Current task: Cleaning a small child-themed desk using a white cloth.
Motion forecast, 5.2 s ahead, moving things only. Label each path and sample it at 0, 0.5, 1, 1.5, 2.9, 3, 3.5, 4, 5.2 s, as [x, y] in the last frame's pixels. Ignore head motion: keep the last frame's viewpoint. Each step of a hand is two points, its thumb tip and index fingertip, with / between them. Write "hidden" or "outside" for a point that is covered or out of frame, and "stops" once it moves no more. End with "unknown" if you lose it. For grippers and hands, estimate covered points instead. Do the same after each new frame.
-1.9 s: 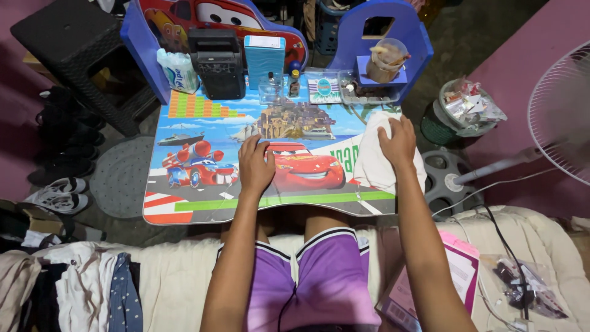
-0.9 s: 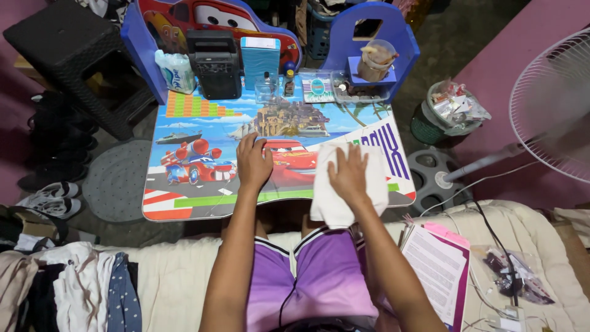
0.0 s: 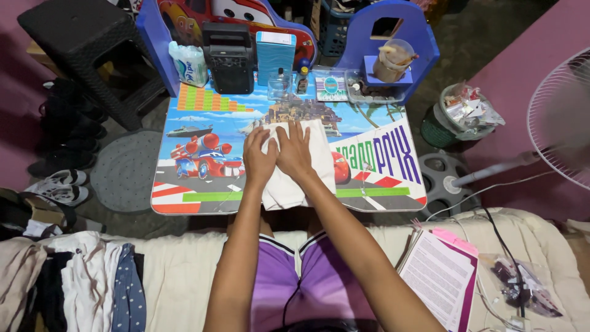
white cloth: [297, 163] [299, 162] [300, 161] [276, 154] [185, 176] [185, 181] [210, 189] [283, 178] [318, 157]
left hand: [273, 140]/[268, 130] [282, 142]/[277, 130] [323, 151]/[306, 130] [300, 144]/[284, 124] [195, 155]/[168, 146] [196, 162]/[168, 153] [230, 175]/[205, 163] [307, 171]/[288, 152] [275, 142]/[275, 133]
right hand: [273, 141]/[278, 127] [317, 131]/[315, 127] [326, 132]/[324, 128] [314, 143]/[313, 129] [316, 142]/[314, 134] [316, 142]/[314, 134] [316, 142]/[314, 136] [320, 140]/[318, 132] [290, 149]/[300, 126]

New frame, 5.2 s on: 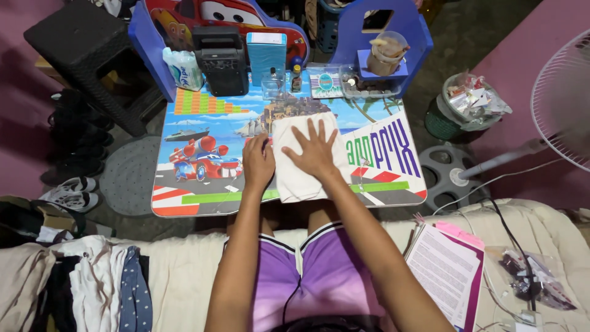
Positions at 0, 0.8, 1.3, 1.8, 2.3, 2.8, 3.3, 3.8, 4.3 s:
white cloth: [311, 157] [376, 144] [389, 148] [390, 179] [359, 184] [304, 165] [298, 160] [296, 160] [291, 157]
left hand: [267, 144]/[266, 134] [271, 146]/[272, 144] [270, 147]/[271, 145] [270, 147]/[271, 145] [272, 148]/[273, 147] [270, 147]/[271, 143] [272, 147]/[269, 138] [288, 145]/[272, 129] [315, 150]/[300, 128]
right hand: [282, 150]/[293, 127] [355, 131]/[369, 114] [373, 132]/[389, 117] [379, 162]/[402, 149] [346, 169]/[369, 156] [281, 153]/[298, 133] [313, 130]/[315, 120] [327, 132]/[325, 129] [320, 136]/[320, 128]

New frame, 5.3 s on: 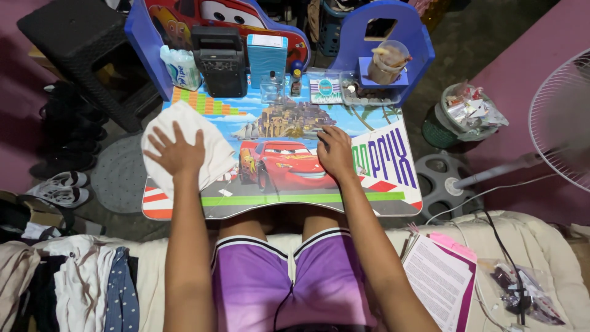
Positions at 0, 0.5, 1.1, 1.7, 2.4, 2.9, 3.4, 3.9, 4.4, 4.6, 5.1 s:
white cloth: [186, 149] [176, 182] [183, 198] [272, 178] [306, 169] [304, 168] [311, 173] [352, 168] [384, 155] [385, 153] [388, 169]
left hand: [201, 131]/[173, 120] [185, 162]/[154, 154] [198, 183]/[168, 173] [293, 169]/[272, 149] [328, 164]/[314, 139] [293, 139]/[289, 131] [273, 146]/[270, 143] [273, 148]/[271, 146] stops
right hand: [319, 142]/[318, 133] [320, 143]/[319, 134] [321, 143]/[319, 135] [322, 142]/[320, 135] [328, 139]/[330, 125] [324, 133]/[321, 126] [278, 165]/[286, 140] [319, 156]/[328, 133] [355, 136]/[369, 118] [366, 132]/[383, 116] [375, 146]/[394, 133]

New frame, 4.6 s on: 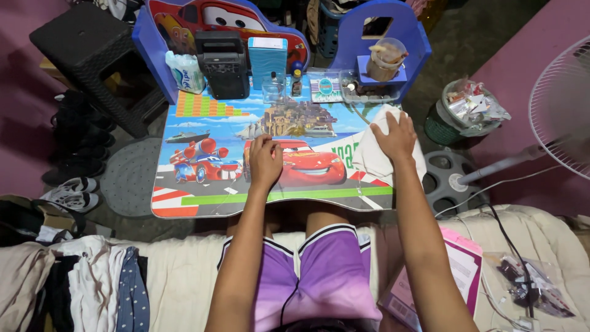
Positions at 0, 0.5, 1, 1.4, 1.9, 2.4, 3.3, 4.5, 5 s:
white cloth: [389, 148] [393, 164] [393, 191] [359, 189] [312, 171] [310, 168] [287, 154] [187, 165] [186, 189]
left hand: [279, 146]/[278, 145] [279, 147]/[278, 146] [279, 148]/[278, 147] [280, 148]/[279, 147] [279, 148]/[278, 145] [282, 145]/[273, 132] [307, 146]/[293, 125] [191, 149]/[166, 137] [192, 173]/[164, 162]
right hand: [370, 127]/[385, 111] [379, 141]/[398, 128] [379, 167]/[399, 153] [338, 169]/[358, 153] [282, 158]/[292, 136] [343, 131]/[340, 127] [330, 140]/[329, 127] stops

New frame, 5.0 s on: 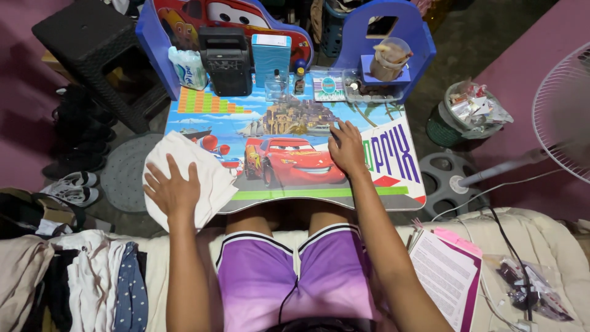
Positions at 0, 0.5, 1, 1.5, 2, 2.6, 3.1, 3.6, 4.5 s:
white cloth: [188, 181] [209, 187] [282, 177] [321, 170] [323, 166] [337, 150] [390, 148] [394, 152] [371, 181]
left hand: [194, 165]/[167, 154] [222, 175]/[197, 162] [298, 167]/[279, 147] [343, 163]/[331, 141] [323, 144]/[319, 126] [287, 143]/[283, 134] [286, 144]/[284, 140] [285, 145]/[284, 142] [284, 148]/[284, 145]
right hand: [330, 138]/[331, 126] [330, 138]/[331, 127] [331, 139]/[332, 127] [345, 129]/[344, 122] [329, 136]/[332, 128] [301, 141]/[313, 120] [356, 133]/[371, 115] [372, 132]/[387, 116] [341, 164]/[360, 147]

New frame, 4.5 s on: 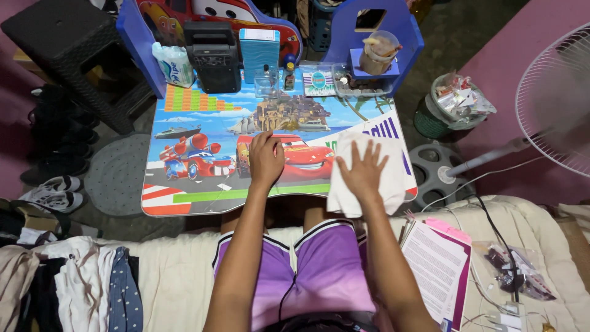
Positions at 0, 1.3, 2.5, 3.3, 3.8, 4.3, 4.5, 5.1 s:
white cloth: [367, 174] [301, 157] [303, 165] [303, 161] [300, 157] [297, 153] [286, 151] [231, 138]
left hand: [279, 144]/[278, 141] [276, 139]/[269, 130] [280, 138]/[274, 136] [280, 140]/[277, 139] [316, 152]/[302, 133] [322, 153]/[307, 130] [306, 146]/[292, 126] [249, 131]/[233, 114]
right hand: [337, 159]/[355, 141] [274, 146]/[276, 126] [278, 154]/[280, 131] [290, 148]/[289, 138] [339, 152]/[334, 144] [328, 151]/[328, 140] [326, 151]/[326, 143] [318, 156]/[319, 142]

